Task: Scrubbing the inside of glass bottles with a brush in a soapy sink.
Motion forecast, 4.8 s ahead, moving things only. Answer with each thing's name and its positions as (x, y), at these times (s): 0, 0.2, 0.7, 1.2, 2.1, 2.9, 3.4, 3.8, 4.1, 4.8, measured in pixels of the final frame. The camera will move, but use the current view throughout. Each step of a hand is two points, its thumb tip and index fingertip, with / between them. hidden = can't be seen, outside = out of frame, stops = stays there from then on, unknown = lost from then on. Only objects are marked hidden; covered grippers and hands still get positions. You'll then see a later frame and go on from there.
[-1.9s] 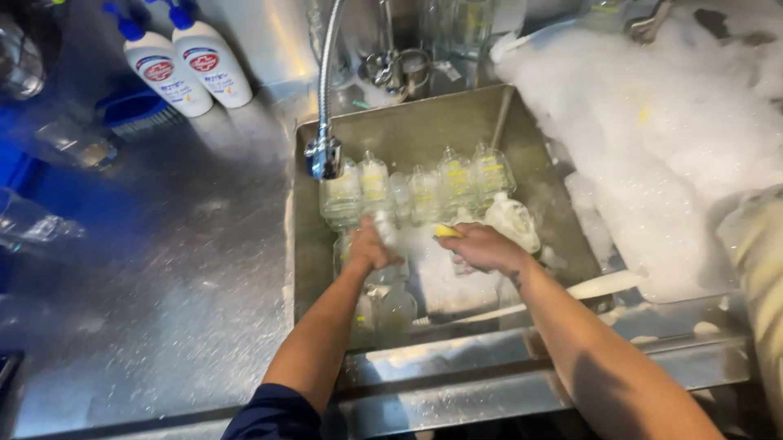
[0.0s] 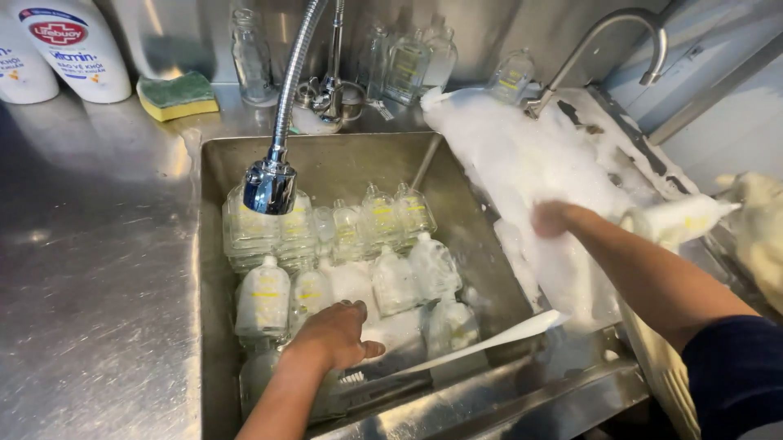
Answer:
long white bottle brush: (459, 353) (459, 353) (459, 353) (459, 353) (459, 353) (507, 282) (456, 245) (424, 266) (468, 270) (525, 182)
glass bottle with yellow print: hidden hidden hidden hidden (444, 261) (361, 268) (320, 309) (314, 345) (331, 330) (335, 282)
left hand: (381, 350)/(361, 330) (382, 347)/(363, 321) (378, 350)/(362, 309) (375, 347)/(357, 303) (415, 303)/(395, 252) (376, 261)/(349, 240) (353, 298)/(312, 277) (311, 376)/(314, 347) (307, 356)/(317, 350) (307, 319)/(344, 256)
right hand: (540, 228)/(550, 229) (543, 230)/(551, 229) (559, 232)/(557, 237) (557, 244)/(572, 263) (481, 252)/(437, 226) (466, 304)/(455, 294) (413, 269)/(422, 270) (394, 295)/(400, 291) (429, 305)/(433, 299) (472, 210)/(476, 211)

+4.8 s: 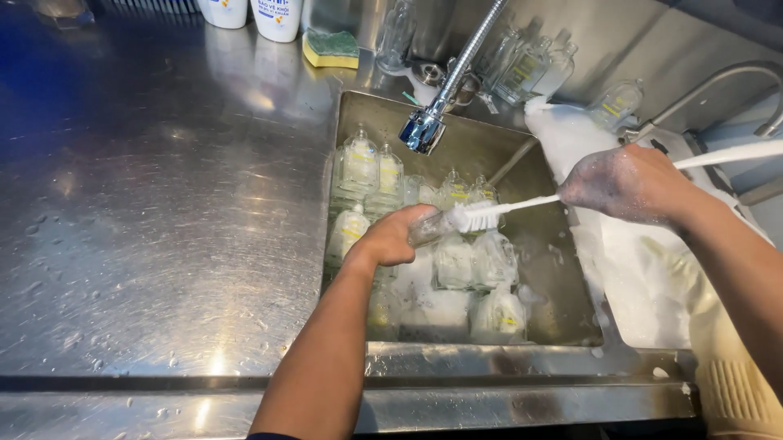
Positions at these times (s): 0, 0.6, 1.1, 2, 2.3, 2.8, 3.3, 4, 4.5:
long white bottle brush: (624, 180) (578, 217) (534, 228) (531, 225) (532, 218) (531, 224) (520, 218) (515, 228) (547, 219)
glass bottle with yellow print: (425, 229) (417, 230) (430, 225) (405, 206) (395, 201) (403, 194) (394, 182) (411, 192) (418, 196)
left hand: (396, 250)/(435, 210) (397, 242)/(430, 212) (408, 240)/(443, 205) (397, 176)/(362, 190) (411, 173)/(362, 184) (427, 176)/(371, 178) (419, 167)/(359, 168) (422, 168)/(369, 169) (405, 172)/(367, 184)
right hand: (566, 195)/(566, 199) (531, 229)/(525, 223) (457, 240)/(471, 235) (468, 219)/(471, 225) (465, 218)/(475, 220) (471, 212)/(477, 220) (465, 201)/(478, 215) (463, 213)/(482, 220) (485, 206)/(498, 211)

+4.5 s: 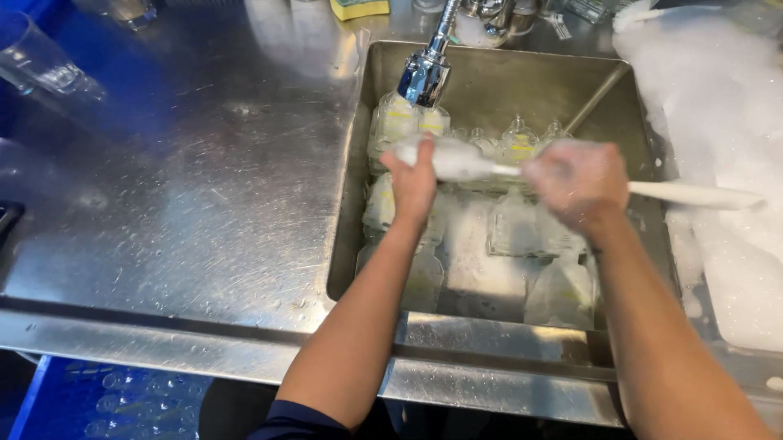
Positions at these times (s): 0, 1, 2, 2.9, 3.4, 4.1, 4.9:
long white bottle brush: (593, 183) (598, 181) (593, 179) (613, 182) (608, 183) (603, 195) (570, 212)
glass bottle with yellow print: (443, 159) (416, 157) (449, 152) (446, 168) (450, 182) (439, 179) (420, 179)
left hand: (421, 133)/(390, 148) (425, 132)/(384, 145) (437, 133)/(414, 129) (419, 127)/(420, 159) (424, 135)/(416, 165) (417, 131)/(408, 155) (393, 139)/(388, 146)
right hand: (515, 168)/(536, 173) (513, 161)/(535, 172) (531, 145)/(556, 173) (565, 150)/(585, 180) (554, 174)/(576, 189) (513, 184)/(557, 204) (483, 209)/(515, 206)

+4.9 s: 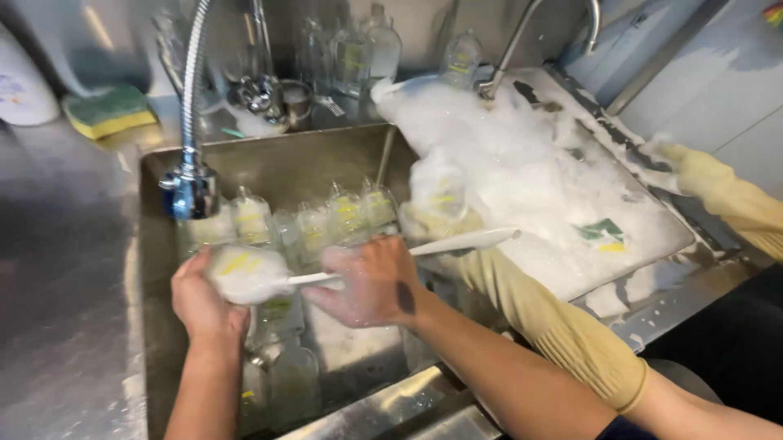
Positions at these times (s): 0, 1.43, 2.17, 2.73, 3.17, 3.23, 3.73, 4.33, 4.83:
long white bottle brush: (379, 260) (396, 240) (391, 245) (394, 242) (405, 229) (408, 219) (387, 252) (416, 239) (401, 269)
glass bottle with yellow print: (248, 274) hidden (267, 254) (253, 263) (243, 266) (242, 266) (233, 269) (248, 262) (272, 269)
right hand: (305, 289)/(335, 273) (340, 248)/(343, 260) (340, 243)/(357, 248) (336, 241)/(358, 252) (355, 234)/(369, 254) (370, 217)/(382, 246) (338, 256)/(363, 260) (357, 236)/(379, 244) (326, 275)/(349, 266)

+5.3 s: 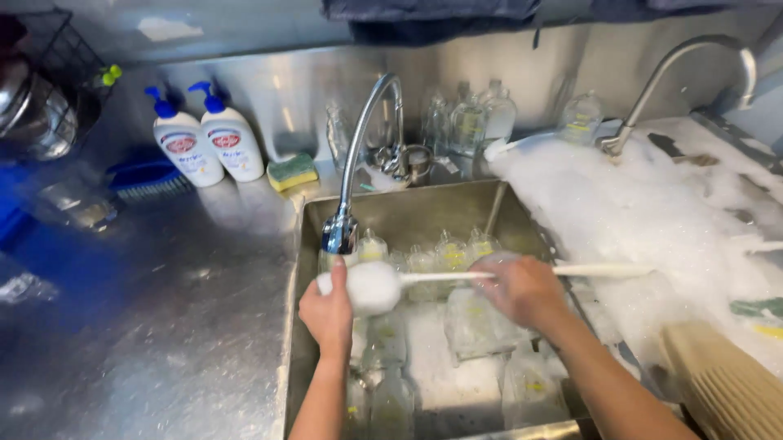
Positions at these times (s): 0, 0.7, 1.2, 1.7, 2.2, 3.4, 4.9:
long white bottle brush: (508, 274) (498, 300) (528, 288) (534, 275) (531, 269) (523, 284) (518, 302)
glass bottle with yellow print: (366, 287) (378, 295) (377, 290) (369, 287) (371, 288) (380, 296) (403, 288)
left hand: (348, 261)/(347, 284) (361, 265)/(354, 287) (360, 264)/(353, 288) (351, 260)/(343, 284) (350, 260)/(346, 278) (356, 263)/(347, 297) (370, 265)/(375, 256)
right hand: (473, 283)/(464, 277) (460, 306)/(455, 296) (475, 283)/(483, 289) (481, 264)/(494, 284) (489, 259)/(510, 281) (469, 285)/(504, 299) (474, 305)/(476, 308)

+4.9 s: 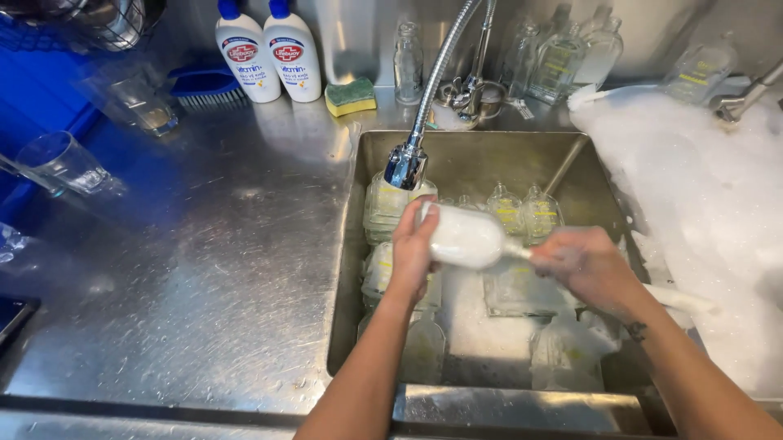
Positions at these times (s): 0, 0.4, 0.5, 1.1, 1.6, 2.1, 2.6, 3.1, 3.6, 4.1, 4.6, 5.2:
long white bottle brush: (587, 271) (585, 280) (584, 266) (587, 259) (581, 249) (598, 247) (615, 250) (602, 259) (604, 254) (596, 254) (584, 266) (594, 258)
glass bottle with yellow print: (462, 237) (457, 255) (463, 233) (443, 245) (441, 232) (443, 232) (446, 233) (440, 244) (439, 240) (439, 240) (450, 243) (453, 242)
left hand: (433, 207)/(437, 200) (424, 201)/(438, 212) (418, 195)/(435, 205) (375, 216)/(413, 219) (396, 205)/(414, 235) (401, 200)/(409, 235) (407, 197)/(413, 232) (409, 202)/(407, 236) (402, 205)/(396, 226) (402, 210)/(403, 221) (412, 200)/(427, 211) (392, 196)/(443, 222)
right hand: (535, 267)/(537, 270) (529, 271)/(531, 273) (530, 254)/(534, 258) (540, 267)/(532, 257) (551, 244)/(548, 250) (558, 243)/(568, 250) (573, 255)/(583, 262) (553, 267)/(549, 249) (546, 264)/(549, 256) (539, 266)/(547, 261) (533, 262)/(535, 257) (552, 256)/(549, 245)

